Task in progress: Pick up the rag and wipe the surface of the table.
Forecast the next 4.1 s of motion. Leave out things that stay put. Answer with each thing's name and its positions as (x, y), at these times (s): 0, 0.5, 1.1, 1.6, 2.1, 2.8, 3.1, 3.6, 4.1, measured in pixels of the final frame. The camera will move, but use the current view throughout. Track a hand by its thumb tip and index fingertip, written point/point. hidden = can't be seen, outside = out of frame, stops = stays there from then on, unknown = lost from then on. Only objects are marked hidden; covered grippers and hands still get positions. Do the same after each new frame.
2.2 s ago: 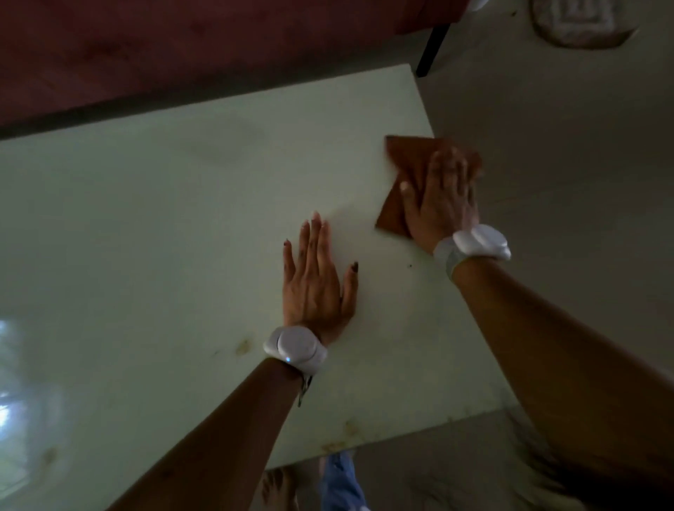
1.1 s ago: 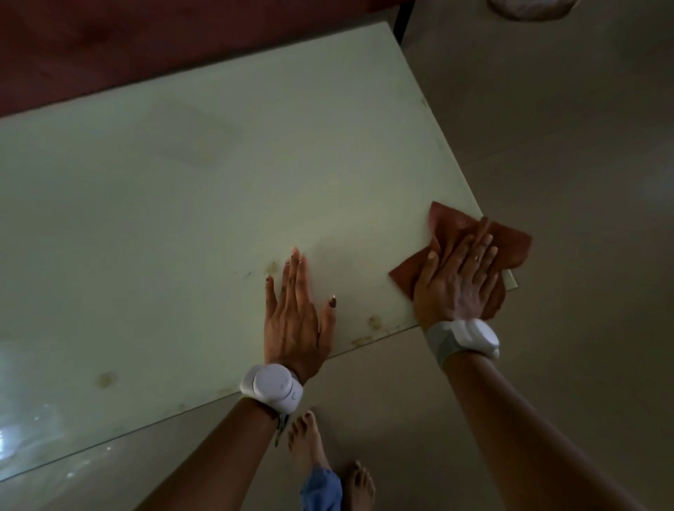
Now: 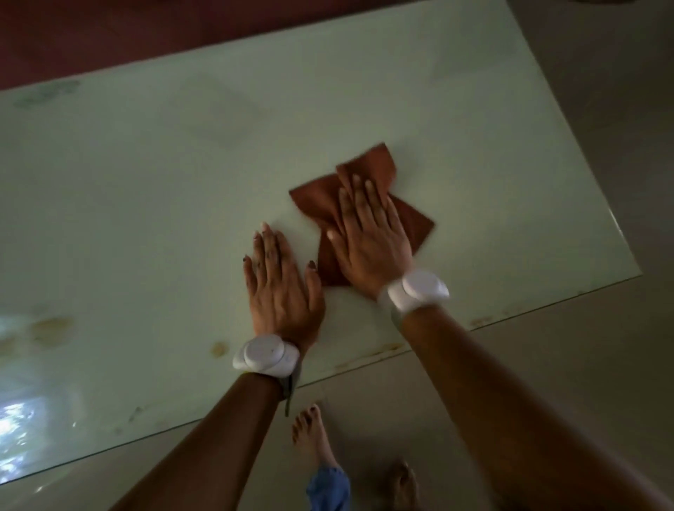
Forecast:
reddish-brown rag: (358, 211) (351, 255) (273, 260) (216, 306) (143, 307) (186, 208) (102, 305) (62, 362) outside
left hand: (308, 264)/(275, 233) (192, 301)/(161, 269) (188, 306)/(161, 270) (12, 390)/outside (13, 392)/outside (15, 392)/outside (4, 394)/outside outside outside
right hand: (338, 229)/(354, 192) (311, 247)/(354, 234) (248, 279)/(279, 243) (175, 302)/(227, 286) (128, 325)/(156, 283) (158, 222)/(182, 181) (83, 334)/(101, 288) (11, 373)/(68, 337) outside

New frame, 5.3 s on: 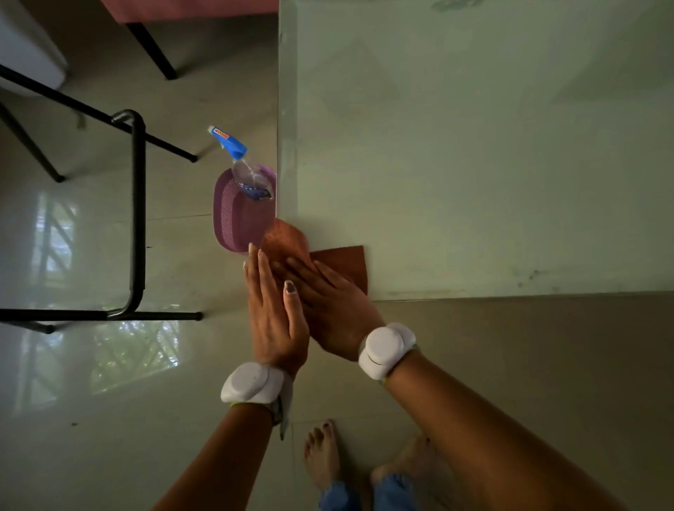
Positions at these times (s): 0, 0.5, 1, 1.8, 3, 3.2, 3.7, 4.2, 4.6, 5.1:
reddish-brown rag: (307, 263) (476, 250) (369, 178) (370, 279) (302, 281) (290, 284) (404, 290) (535, 290) (532, 299) (496, 291)
left hand: (289, 278)/(266, 250) (317, 287)/(287, 256) (289, 291)/(268, 262) (336, 315)/(299, 277) (256, 322)/(234, 288) (285, 322)/(244, 298) (363, 304)/(331, 293) (425, 311)/(428, 296) (433, 323)/(424, 295) (429, 328)/(426, 293)
right hand: (308, 306)/(284, 271) (445, 264)/(470, 231) (325, 192)/(355, 170) (372, 313)/(360, 274) (291, 309)/(271, 285) (297, 307)/(270, 299) (405, 295)/(388, 295) (505, 288)/(559, 283) (496, 295)/(529, 282) (468, 297)/(507, 284)

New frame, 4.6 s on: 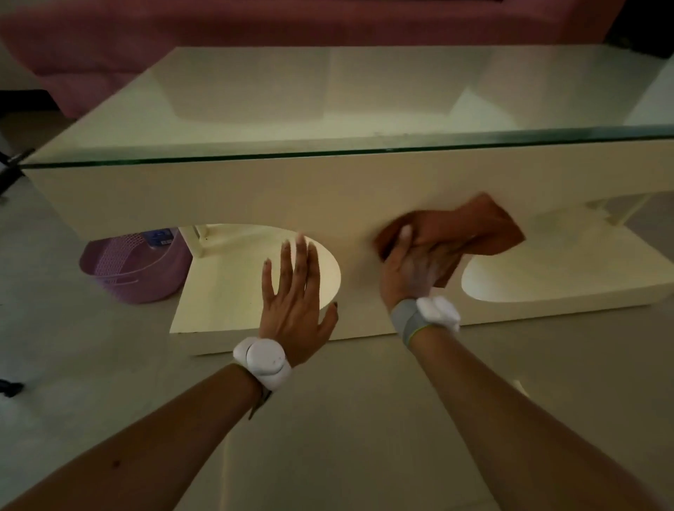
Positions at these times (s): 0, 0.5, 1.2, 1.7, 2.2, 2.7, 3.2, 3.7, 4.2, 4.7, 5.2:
reddish-brown rag: (448, 234) (423, 273) (337, 303) (306, 264) (292, 218) (271, 226) (242, 231) (207, 237) (198, 235) (248, 227) (249, 247)
left hand: (337, 305)/(307, 246) (350, 344)/(332, 283) (273, 346)/(260, 307) (240, 298)/(228, 278) (232, 279)/(216, 263) (219, 274)/(196, 260) (212, 273)/(192, 258) (207, 271)/(185, 256) (175, 269)/(147, 255) (205, 264)/(177, 248) (186, 274)/(165, 259)
right hand: (396, 226)/(443, 226) (392, 289)/(434, 264) (301, 321)/(317, 298) (276, 282)/(295, 254) (272, 229)/(284, 215) (253, 232)/(269, 217) unknown

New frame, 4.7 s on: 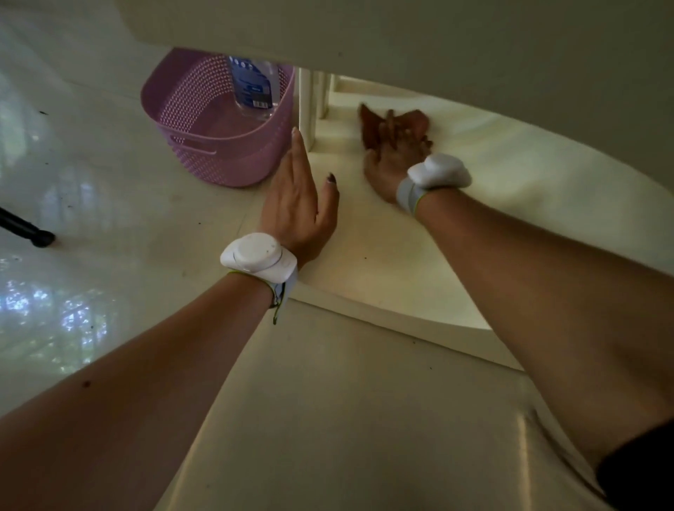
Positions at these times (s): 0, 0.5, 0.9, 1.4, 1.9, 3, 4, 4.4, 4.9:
reddish-brown rag: (394, 131) (384, 163) (319, 164) (507, 199) (462, 161) (420, 341) (440, 313) outside outside
left hand: (326, 174)/(291, 128) (297, 182)/(269, 140) (278, 185)/(249, 146) (287, 232)/(256, 187) (286, 249)/(252, 204) (323, 339)/(305, 262) (393, 381)/(403, 304) (550, 452)/(662, 394) unknown
right hand: (373, 151)/(383, 121) (345, 178)/(368, 157) (292, 211)/(296, 169) (470, 226)/(508, 197) (416, 181)/(442, 153) (451, 352)/(432, 319) (459, 352)/(428, 317) outside outside

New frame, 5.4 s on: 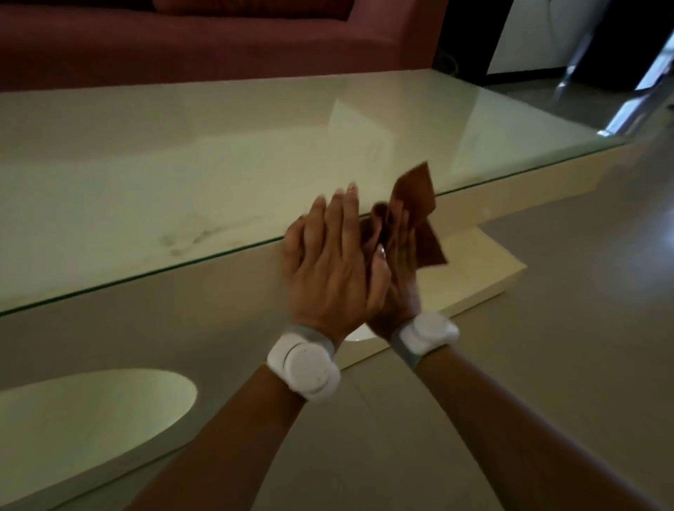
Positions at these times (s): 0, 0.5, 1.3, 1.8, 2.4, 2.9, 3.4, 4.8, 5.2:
reddish-brown rag: (409, 219) (484, 199) (578, 182) (495, 237) (450, 237) (442, 219) (433, 202) (421, 237) (394, 236)
left hand: (367, 244)/(337, 191) (433, 240)/(399, 189) (514, 218)/(501, 166) (486, 264)/(479, 227) (436, 268)/(400, 258) (430, 261)/(397, 251) (427, 263)/(397, 251) (389, 274)/(363, 266) (377, 291)/(351, 279)
right hand: (353, 252)/(380, 205) (445, 200)/(484, 172) (571, 174)/(571, 173) (483, 259)/(490, 233) (446, 238)/(440, 224) unknown

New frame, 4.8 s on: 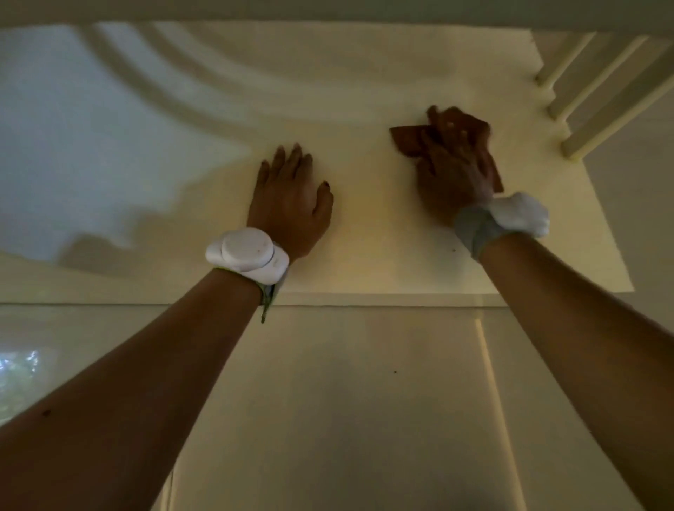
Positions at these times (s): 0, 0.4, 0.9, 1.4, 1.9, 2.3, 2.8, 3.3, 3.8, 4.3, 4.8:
reddish-brown rag: (451, 139) (400, 120) (357, 138) (264, 101) (334, 151) (497, 182) (614, 217) (437, 238) (526, 249) (386, 171) (333, 256)
left hand: (324, 183)/(303, 153) (290, 206)/(263, 168) (260, 214)/(240, 174) (253, 224)/(227, 167) (263, 221)/(231, 160) (377, 252)/(345, 208) (391, 261)/(358, 213) (319, 288)/(285, 236) (308, 292)/(270, 236) (286, 303)/(263, 236) (171, 324)/(132, 253)
right hand: (426, 164)/(430, 128) (364, 137)/(384, 108) (351, 157)/(349, 125) (227, 95)/(229, 79) (331, 182)/(328, 147) (467, 205)/(478, 171) (585, 227)/(602, 209) (380, 256)/(398, 215) (476, 246)/(495, 217) (334, 176)/(342, 142) (273, 267)/(300, 224)

